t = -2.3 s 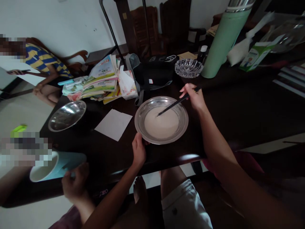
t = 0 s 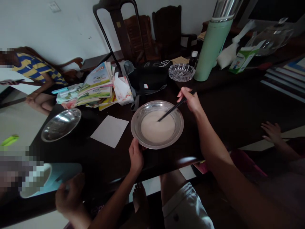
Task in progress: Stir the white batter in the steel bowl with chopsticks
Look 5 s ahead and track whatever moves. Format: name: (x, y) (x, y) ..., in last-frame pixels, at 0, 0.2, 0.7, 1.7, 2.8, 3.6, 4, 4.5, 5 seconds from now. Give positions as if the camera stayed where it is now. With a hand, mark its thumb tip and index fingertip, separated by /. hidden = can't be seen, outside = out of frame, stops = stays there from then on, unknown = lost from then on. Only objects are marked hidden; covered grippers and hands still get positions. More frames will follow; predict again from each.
black chopsticks: (176, 107) (169, 112) (176, 104) (175, 112) (172, 112) (170, 111) (170, 109) (178, 109) (169, 114)
left hand: (136, 137)/(140, 147) (136, 137)/(141, 147) (136, 137)/(141, 147) (130, 127)/(134, 133) stops
right hand: (180, 87)/(177, 98) (174, 92)/(172, 101) (180, 87)/(176, 98) (178, 89)/(175, 100) (177, 90)/(174, 100) (176, 90)/(174, 100) (176, 90)/(174, 100) (181, 87)/(177, 98) (174, 93)/(171, 101)

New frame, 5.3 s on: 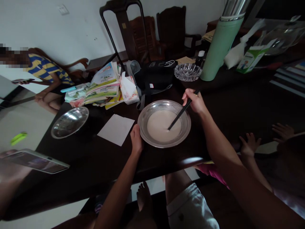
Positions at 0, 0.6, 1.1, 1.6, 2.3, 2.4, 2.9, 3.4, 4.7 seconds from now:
black chopsticks: (183, 111) (182, 105) (183, 111) (176, 107) (176, 110) (180, 105) (184, 110) (177, 108) (179, 111)

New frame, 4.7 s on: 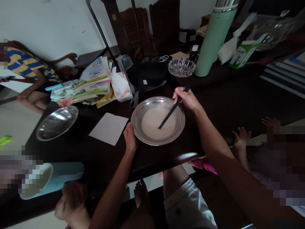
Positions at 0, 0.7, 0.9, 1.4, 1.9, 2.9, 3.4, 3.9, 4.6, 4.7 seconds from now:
black chopsticks: (173, 108) (179, 106) (170, 104) (179, 102) (178, 108) (178, 102) (177, 107) (171, 103) (171, 105) (177, 101)
right hand: (176, 87)/(173, 97) (181, 83)/(178, 95) (177, 86)/(174, 96) (182, 81)/(179, 94) (180, 83)/(177, 96) (183, 81)/(178, 93) (180, 82)/(176, 95) (178, 85)/(175, 95) (178, 85)/(174, 94) (183, 81)/(177, 92)

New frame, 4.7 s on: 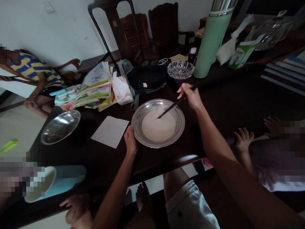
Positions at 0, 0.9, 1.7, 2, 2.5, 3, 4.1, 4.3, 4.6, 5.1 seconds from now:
black chopsticks: (176, 103) (172, 110) (171, 104) (170, 109) (177, 103) (176, 108) (171, 111) (178, 105) (175, 103) (178, 108)
right hand: (181, 84)/(176, 94) (177, 87)/(174, 97) (178, 86)/(175, 96) (176, 88)/(174, 98) (181, 84)/(178, 95) (178, 87)/(176, 97) (175, 89)/(174, 99) (180, 85)/(177, 96) stops

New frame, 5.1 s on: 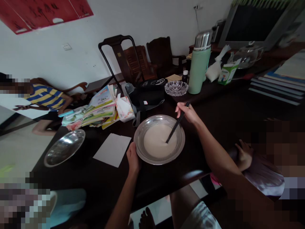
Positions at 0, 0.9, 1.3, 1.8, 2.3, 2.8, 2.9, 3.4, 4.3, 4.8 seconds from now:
black chopsticks: (177, 123) (168, 122) (170, 120) (178, 121) (169, 126) (173, 118) (179, 121) (172, 127) (171, 120) (181, 120)

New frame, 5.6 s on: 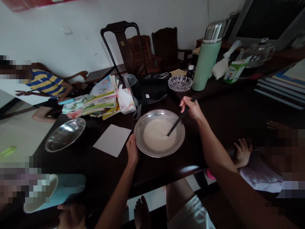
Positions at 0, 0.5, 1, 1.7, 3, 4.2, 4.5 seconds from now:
black chopsticks: (181, 118) (173, 122) (170, 117) (170, 120) (181, 115) (178, 118) (179, 113)
right hand: (180, 98)/(177, 107) (176, 101)/(174, 111) (175, 102)/(174, 110) (176, 101)/(174, 110) (183, 94)/(181, 106) (179, 97)/(176, 107) (180, 96)/(177, 106)

